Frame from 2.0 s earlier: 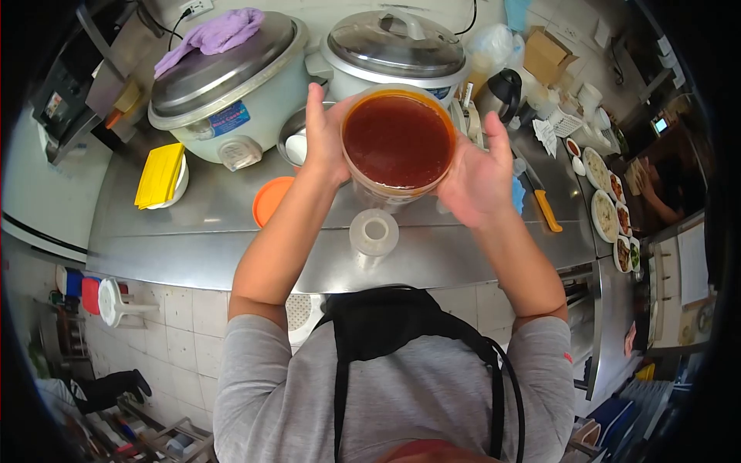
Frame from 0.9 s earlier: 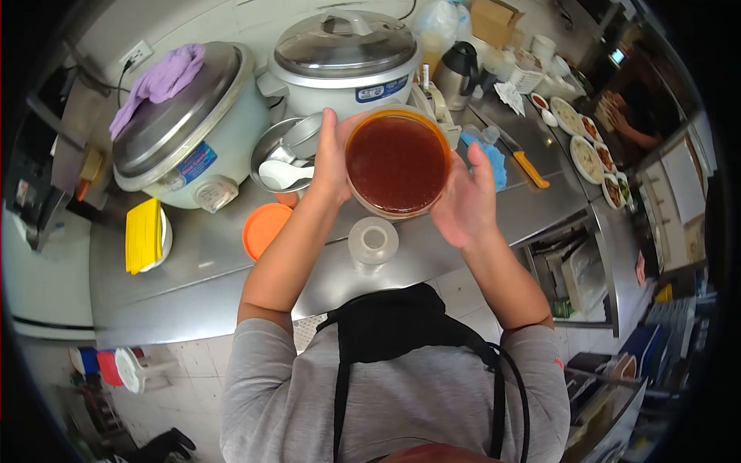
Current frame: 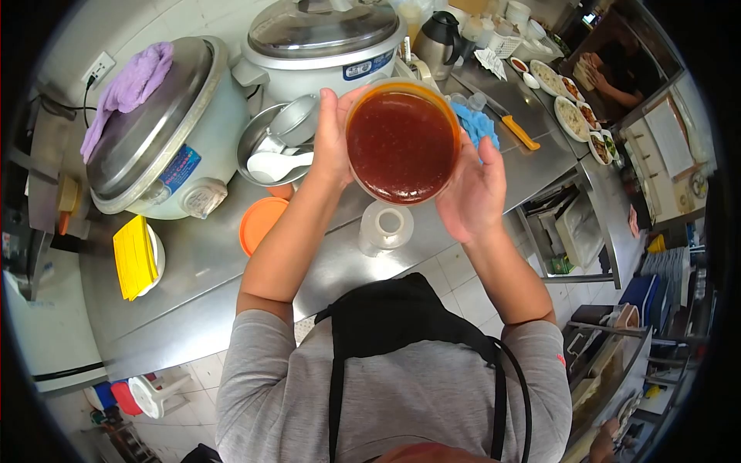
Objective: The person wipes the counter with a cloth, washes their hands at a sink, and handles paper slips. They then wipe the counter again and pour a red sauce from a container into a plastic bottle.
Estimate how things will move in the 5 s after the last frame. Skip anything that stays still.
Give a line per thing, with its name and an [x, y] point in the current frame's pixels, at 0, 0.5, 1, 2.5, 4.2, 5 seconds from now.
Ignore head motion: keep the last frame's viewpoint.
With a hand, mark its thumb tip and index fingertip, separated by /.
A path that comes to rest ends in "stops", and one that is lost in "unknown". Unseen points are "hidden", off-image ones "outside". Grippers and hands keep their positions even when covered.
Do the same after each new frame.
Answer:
clear plastic tub of red sauce: [403, 141] [404, 144] [406, 145] [412, 135] [415, 130] [417, 129]
left hand: [320, 88]/[379, 87] [319, 89]/[380, 85] [315, 84]/[382, 78] [290, 65]/[377, 57] [280, 67]/[379, 52] [280, 68]/[379, 49]
right hand: [490, 134]/[440, 115] [492, 140]/[440, 113] [501, 140]/[446, 110] [518, 137]/[466, 99] unknown

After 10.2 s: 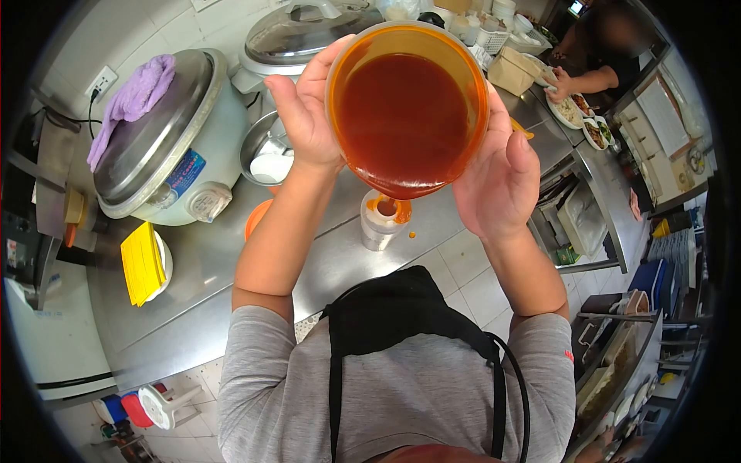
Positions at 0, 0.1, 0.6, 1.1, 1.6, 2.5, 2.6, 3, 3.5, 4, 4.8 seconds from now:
clear plastic tub of red sauce: [406, 109] [404, 109] [403, 109] [403, 109] [403, 110] [402, 110] [402, 110] [402, 110] [402, 111] [398, 121] [265, 114]

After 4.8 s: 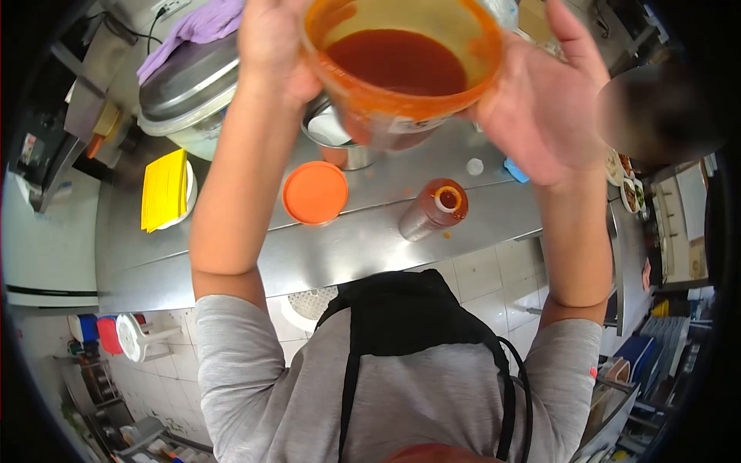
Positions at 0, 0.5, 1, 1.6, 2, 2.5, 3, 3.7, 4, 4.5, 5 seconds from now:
clear plastic tub of red sauce: [399, 67] [280, 151] [266, 160] [296, 173] [304, 173] [315, 182] [304, 178] [248, 191] [246, 184] [248, 186] [252, 177]
blue cleaning cloth: [515, 171] [515, 171] [515, 171] [515, 171] [515, 171] [531, 159] [447, 303] [247, 189] [249, 217] [327, 241] [313, 234]
left hand: outside [206, 145]/[241, 118] [195, 160]/[226, 132] [251, 173]/[252, 161] [258, 176]/[250, 166] [272, 190]/[259, 182] [259, 158]/[266, 154] [207, 187]/[211, 177] [209, 188]/[208, 177] [215, 182]/[218, 188] [219, 187]/[219, 189]
right hand: [560, 10]/outside [299, 89]/[285, 112] [276, 93]/[269, 122] [292, 92]/[306, 105] [534, 96]/[521, 101] [512, 158]/[514, 150] [443, 284]/[437, 276] [270, 166]/[266, 159] [262, 201]/[266, 187] [361, 206]/[371, 193] [322, 240]/[320, 221]

